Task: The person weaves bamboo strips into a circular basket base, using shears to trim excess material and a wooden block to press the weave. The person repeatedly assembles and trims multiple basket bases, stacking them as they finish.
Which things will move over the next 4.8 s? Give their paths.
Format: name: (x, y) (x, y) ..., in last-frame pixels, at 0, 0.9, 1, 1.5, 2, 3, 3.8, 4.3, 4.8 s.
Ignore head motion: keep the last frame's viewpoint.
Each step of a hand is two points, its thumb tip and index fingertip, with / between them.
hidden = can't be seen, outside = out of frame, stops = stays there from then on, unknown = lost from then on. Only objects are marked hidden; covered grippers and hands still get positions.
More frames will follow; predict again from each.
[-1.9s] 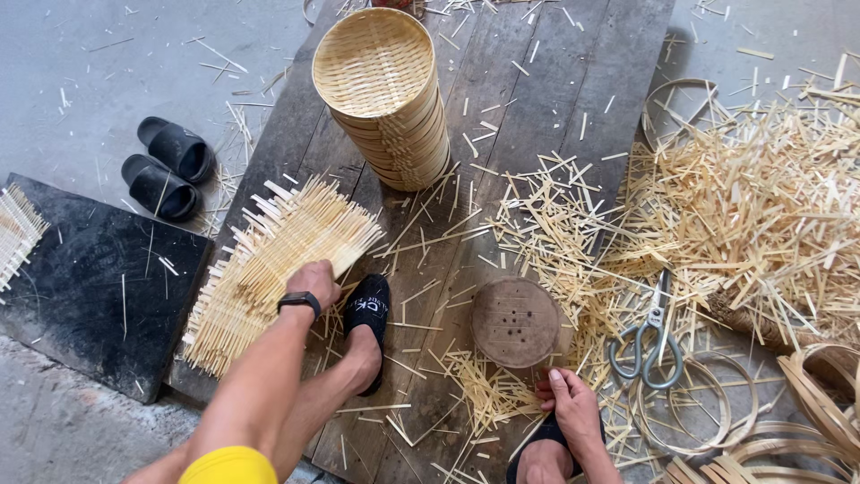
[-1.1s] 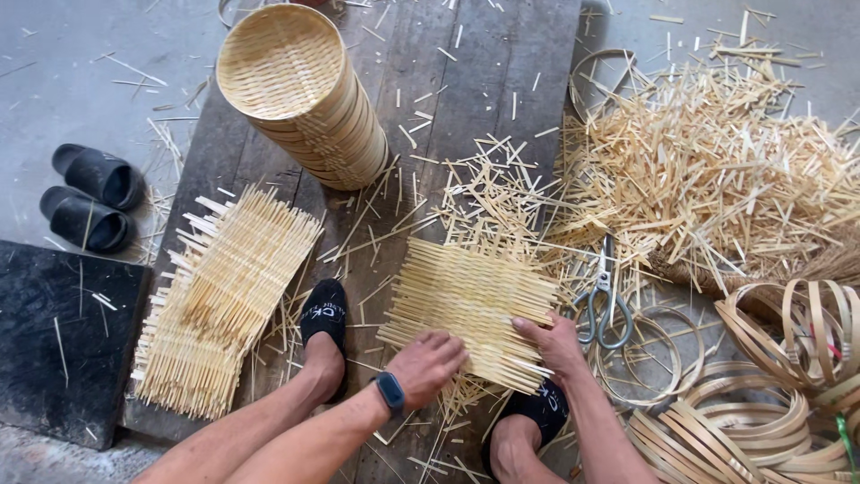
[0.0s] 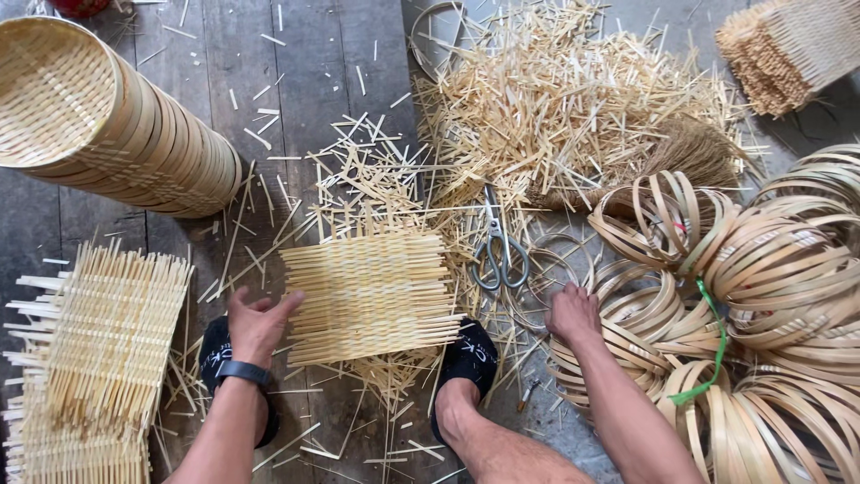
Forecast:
woven bamboo mat: (371, 297) (337, 341) (337, 341) (337, 341) (337, 341) (337, 341) (374, 313) (384, 306) (399, 296)
thin bamboo hoop: (558, 280) (434, 419) (448, 440) (448, 451) (343, 308) (386, 299) (391, 293) (397, 293) (399, 289)
left hand: (300, 298)/(242, 290) (398, 335)/(431, 325) (393, 345)/(426, 339) (334, 301)/(365, 382) (253, 287)/(280, 300) (335, 288)/(332, 285) (349, 288)/(340, 283) (355, 289)/(347, 283) (354, 283)/(346, 277)
right hand: (548, 307)/(557, 300) (451, 392)/(447, 334) (421, 395)/(402, 361) (376, 378)/(377, 359) (443, 266)/(405, 277) (432, 279)/(437, 273) (436, 279)/(437, 273) (442, 278)/(442, 274) (446, 274)/(449, 268)

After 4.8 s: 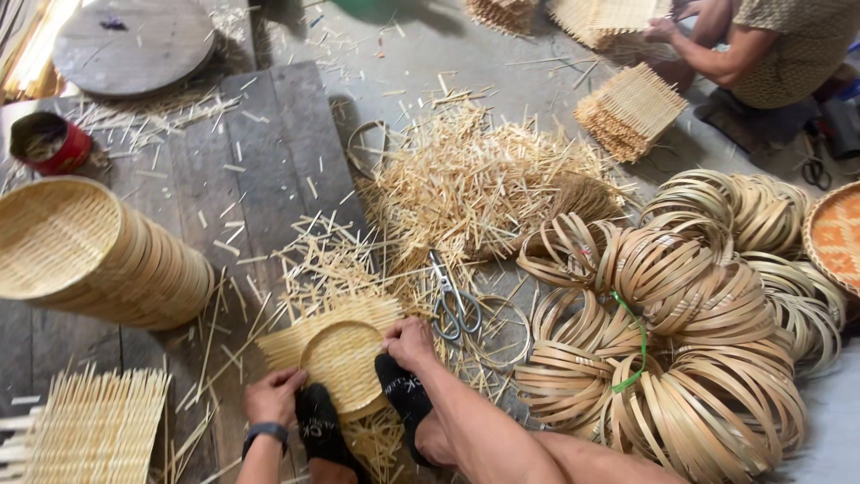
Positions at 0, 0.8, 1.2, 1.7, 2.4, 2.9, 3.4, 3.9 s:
woven bamboo mat: (343, 360) (370, 316) (367, 321) (365, 328) (342, 334) (335, 338) (358, 340) (336, 341)
thin bamboo hoop: (345, 367) (360, 345) (362, 344) (358, 350) (348, 363) (350, 364) (365, 347) (333, 363)
round wooden block with handle: hidden hidden hidden hidden hidden hidden (359, 333) (335, 360)
left hand: (302, 373)/(294, 370) (336, 322)/(336, 314) (338, 317)/(337, 311) (333, 316)/(333, 326) (331, 317)/(330, 329) (327, 317)/(331, 335) (350, 379)/(349, 365) (357, 371)/(303, 348)
right hand: (386, 343)/(387, 337) (338, 372)/(335, 349) (349, 314)/(349, 303) (344, 308)/(347, 318) (346, 311)/(362, 331) (335, 307)/(345, 329) (475, 289)/(487, 297) (447, 328)/(459, 305)

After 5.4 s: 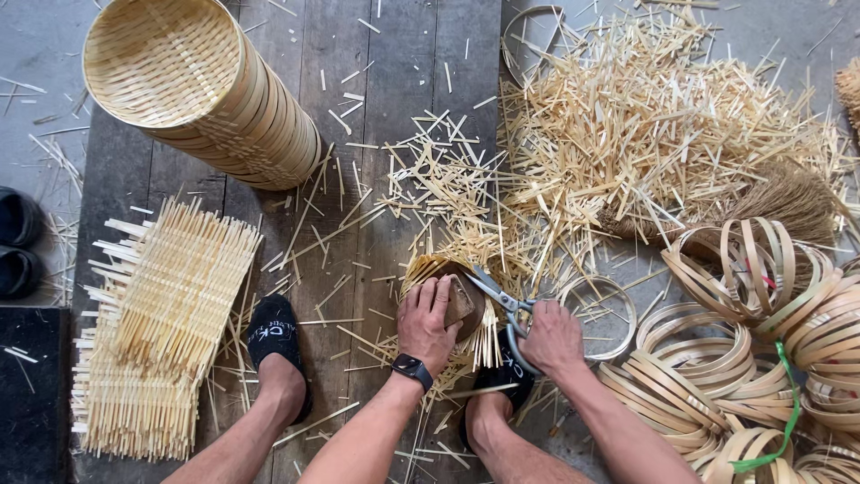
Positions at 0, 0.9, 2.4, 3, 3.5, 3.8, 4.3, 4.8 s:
woven bamboo mat: (447, 307) (447, 325) (436, 311) stops
thin bamboo hoop: (445, 304) (444, 317) (436, 311) stops
round wooden block with handle: (450, 301) (452, 317) (440, 313) stops
left hand: (458, 327)/(447, 276) (431, 324)/(464, 292) (437, 343)/(438, 283) (424, 340)/(456, 301) (446, 347)/(439, 282) (425, 351)/(449, 294) (434, 348)/(442, 288) (436, 346)/(452, 297)
right hand: (522, 326)/(542, 320) (524, 303)/(536, 302) (542, 301)/(544, 301) (527, 312)/(545, 305) (541, 301)/(542, 298) (523, 298)/(541, 304) (531, 304)/(540, 302) (525, 310)/(540, 308)

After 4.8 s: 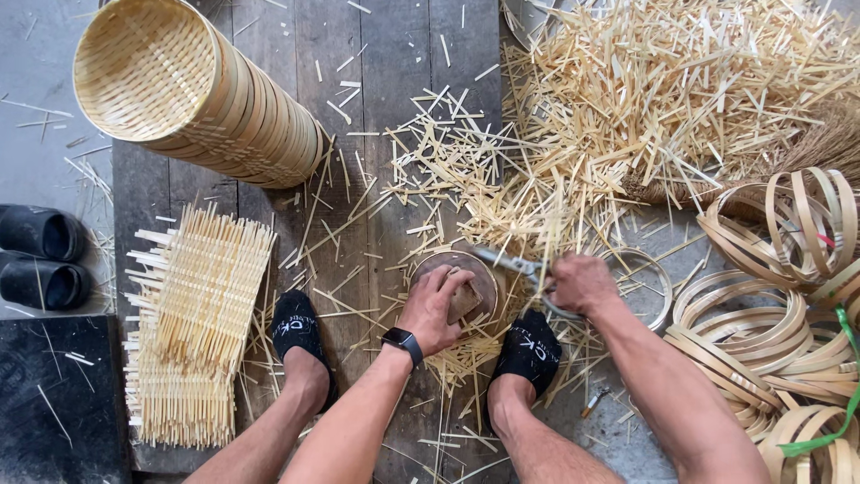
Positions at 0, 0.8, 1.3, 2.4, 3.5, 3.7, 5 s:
woven bamboo mat: (453, 289) (459, 291) (457, 290) (463, 299) (450, 294) (459, 283) (428, 240)
thin bamboo hoop: (453, 289) (459, 291) (457, 290) (463, 299) (450, 294) (459, 283) (428, 240)
round wooden block with handle: (457, 292) (461, 294) (454, 294) (463, 303) (455, 294) (472, 289) (503, 314)
metal shears: (529, 272) (606, 261) (559, 226) (558, 236) stops
left hand: (458, 324)/(470, 275) (481, 325)/(457, 266) (456, 254)/(437, 236) (432, 288)/(425, 281) (427, 307)/(426, 299) (442, 282)/(447, 267) (403, 295)/(425, 278)
right hand: (552, 281)/(568, 278) (613, 284)/(640, 278) (551, 264)/(566, 252) (500, 300)/(509, 292) (496, 296)/(496, 294) (470, 299)/(496, 271) (529, 321)/(511, 293)

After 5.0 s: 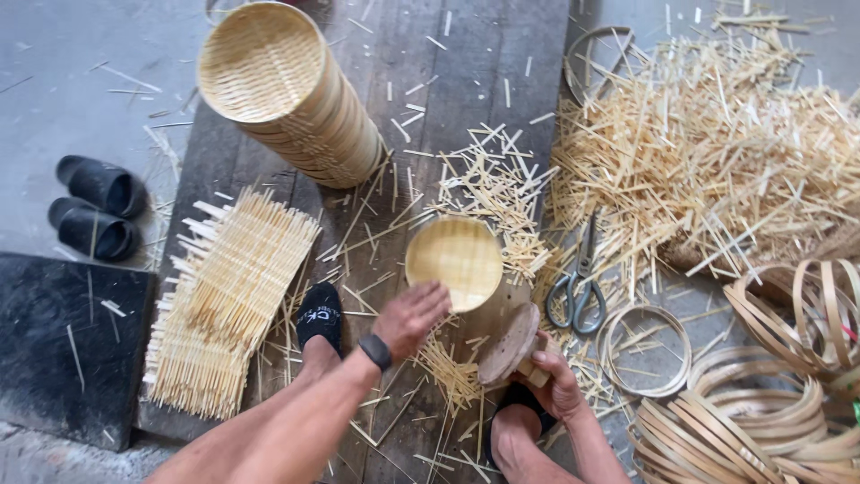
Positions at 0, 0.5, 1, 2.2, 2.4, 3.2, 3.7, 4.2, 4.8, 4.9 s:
woven bamboo mat: (454, 263) (244, 54) (257, 62) stops
thin bamboo hoop: (454, 263) (244, 54) (257, 62) stops
round wooden block with handle: (513, 347) (512, 344) (503, 345) (474, 303) (474, 303) hidden hidden hidden hidden hidden
woven bamboo mat: (253, 266) (253, 266) (253, 266) (241, 284) (174, 271) (475, 302) (469, 297) (471, 315) stops
thin bamboo hoop: (645, 351) (645, 351) (645, 351) (645, 351) (645, 351) (645, 351) (645, 351) (646, 342) (559, 345) (541, 342)
left hand: (422, 310)/(446, 297) (261, 115)/(280, 102) (379, 207)/(370, 177) (245, 283)/(245, 271) (242, 263)/(245, 242) (433, 295)/(407, 272) (429, 292)/(414, 274) (399, 248)/(389, 240) (538, 369)/(531, 345) (548, 400)/(529, 379)
right hand: (540, 356)/(524, 328) (539, 353)/(524, 330) (532, 352)/(512, 324) (530, 336)/(521, 333) (531, 331)/(520, 328) (510, 313)/(516, 304) (562, 304)/(576, 301) (645, 342)/(643, 332) (558, 347)/(555, 322) (548, 344)/(544, 326)

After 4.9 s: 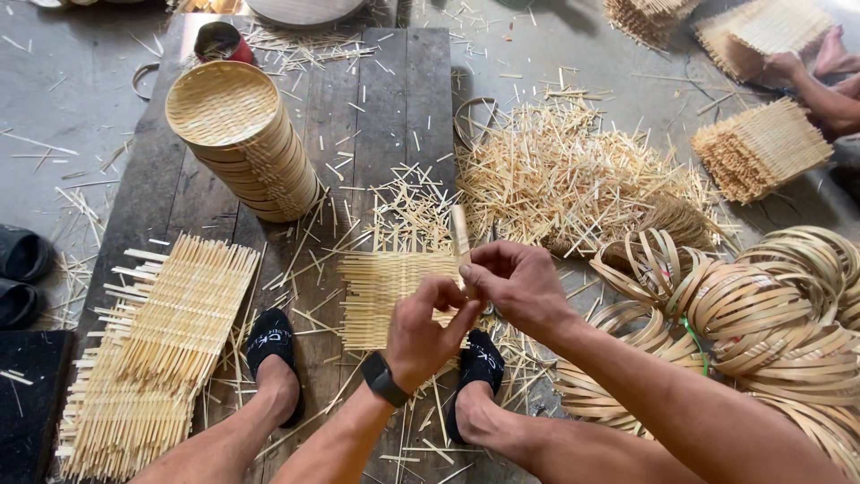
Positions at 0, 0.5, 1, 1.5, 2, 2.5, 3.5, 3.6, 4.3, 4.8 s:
woven bamboo mat: (399, 298) (399, 298) (399, 298) (399, 298) (399, 298) (399, 298) (413, 290) (415, 292) (408, 287) (403, 258)
thin bamboo hoop: (462, 255) (456, 341) (459, 329) (431, 308) (427, 299) (419, 297) (415, 298) (417, 300) (412, 302) (410, 290)
left hand: (474, 303)/(459, 293) (404, 241)/(426, 284) (404, 246)/(411, 286) (392, 249)/(390, 272) (381, 252)/(379, 273) (379, 282)/(376, 280) (378, 301)/(372, 294) (378, 301)/(372, 295) (375, 288)/(370, 291) (401, 256)/(401, 252)
right hand: (467, 270)/(462, 265) (439, 298)/(435, 284) (430, 268)/(434, 259) (475, 251)/(467, 268) (477, 245)/(481, 272) (453, 288)/(458, 284) (453, 284)/(454, 282) (453, 286)/(454, 283) (450, 287)/(451, 283) (385, 336)/(385, 278)

